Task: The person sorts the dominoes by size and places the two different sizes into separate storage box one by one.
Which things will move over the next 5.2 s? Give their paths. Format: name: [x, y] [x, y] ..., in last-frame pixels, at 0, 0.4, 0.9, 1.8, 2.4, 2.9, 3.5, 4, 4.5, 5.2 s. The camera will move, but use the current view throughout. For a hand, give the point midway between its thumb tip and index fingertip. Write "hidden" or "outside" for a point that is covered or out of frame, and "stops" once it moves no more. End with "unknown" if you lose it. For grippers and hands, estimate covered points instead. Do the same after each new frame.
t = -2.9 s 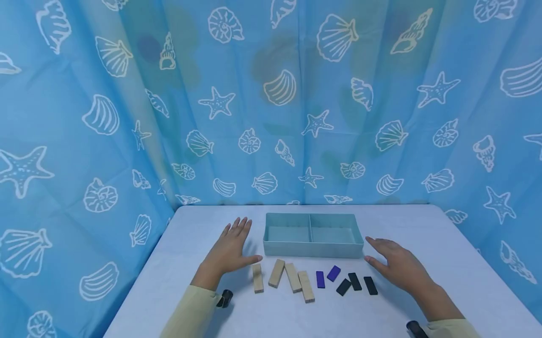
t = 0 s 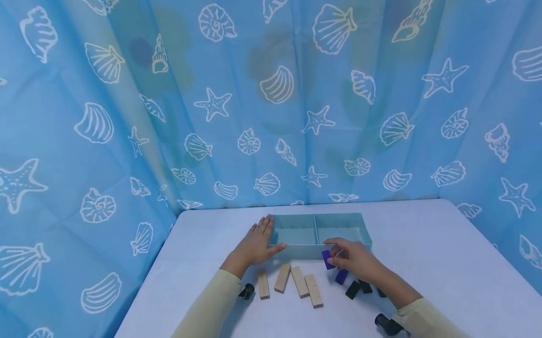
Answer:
purple domino: [328, 259] [328, 236] [327, 223] [322, 227] [320, 235] stops
right hand: [327, 247] [329, 228] [328, 217] [325, 221] [324, 232] [323, 232] [323, 233] [323, 233] [329, 229] [338, 227]

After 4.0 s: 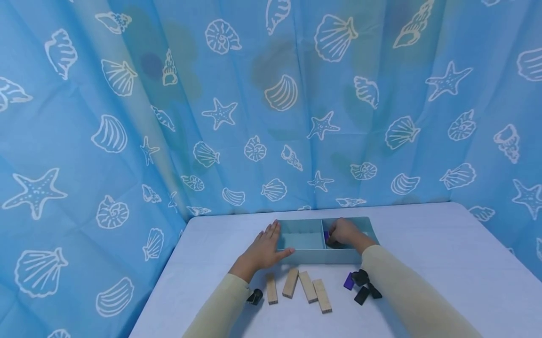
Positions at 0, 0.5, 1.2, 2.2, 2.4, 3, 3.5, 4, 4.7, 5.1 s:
right hand: [330, 237] [336, 233] [345, 231] [355, 253] [355, 259] [353, 269] [349, 274] [349, 277] [343, 277] [342, 277]

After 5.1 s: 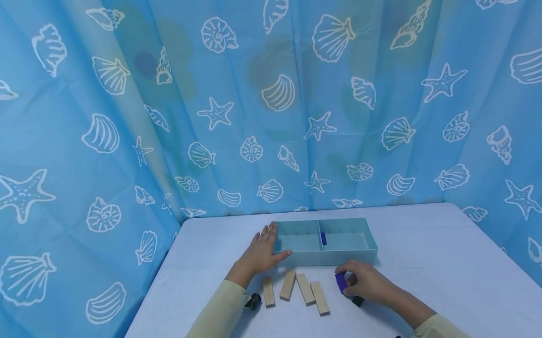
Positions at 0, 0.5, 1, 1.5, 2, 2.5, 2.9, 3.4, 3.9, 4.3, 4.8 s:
purple domino: [341, 282] [337, 279] [336, 267] [337, 253] [335, 238] [331, 231] [331, 234] [332, 237] stops
right hand: [340, 279] [338, 274] [336, 261] [337, 246] [335, 232] [332, 227] [334, 230] [336, 233] stops

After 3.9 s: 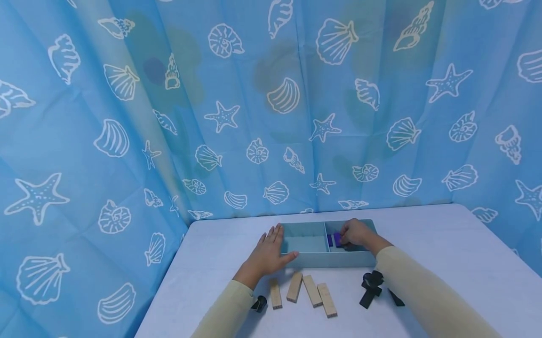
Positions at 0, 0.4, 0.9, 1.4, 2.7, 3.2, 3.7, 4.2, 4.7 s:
right hand: [342, 236] [340, 237] [340, 237] [340, 237] [348, 231] [351, 232] [360, 242] [364, 256] [370, 269]

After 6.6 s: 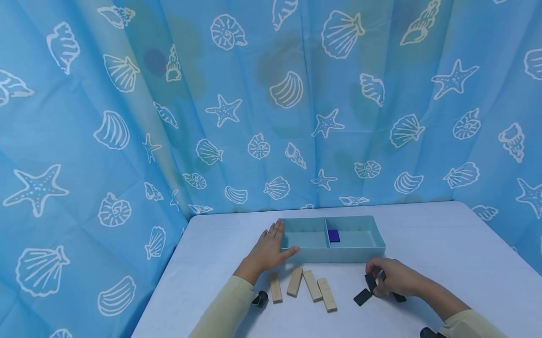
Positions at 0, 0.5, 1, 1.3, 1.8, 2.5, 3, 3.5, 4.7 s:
black domino: [371, 282] [369, 281] [372, 280] [370, 279] [369, 274] [363, 250] [353, 235] [349, 232] [346, 236]
right hand: [369, 279] [367, 278] [368, 273] [367, 268] [367, 263] [359, 242] [352, 227] stops

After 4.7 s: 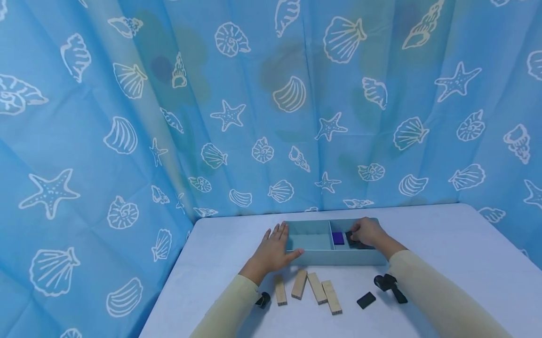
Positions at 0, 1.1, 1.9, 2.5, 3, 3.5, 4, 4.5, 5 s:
right hand: [353, 231] [352, 235] [351, 236] [355, 233] [356, 231] [365, 232] [378, 240] [384, 259] [391, 276]

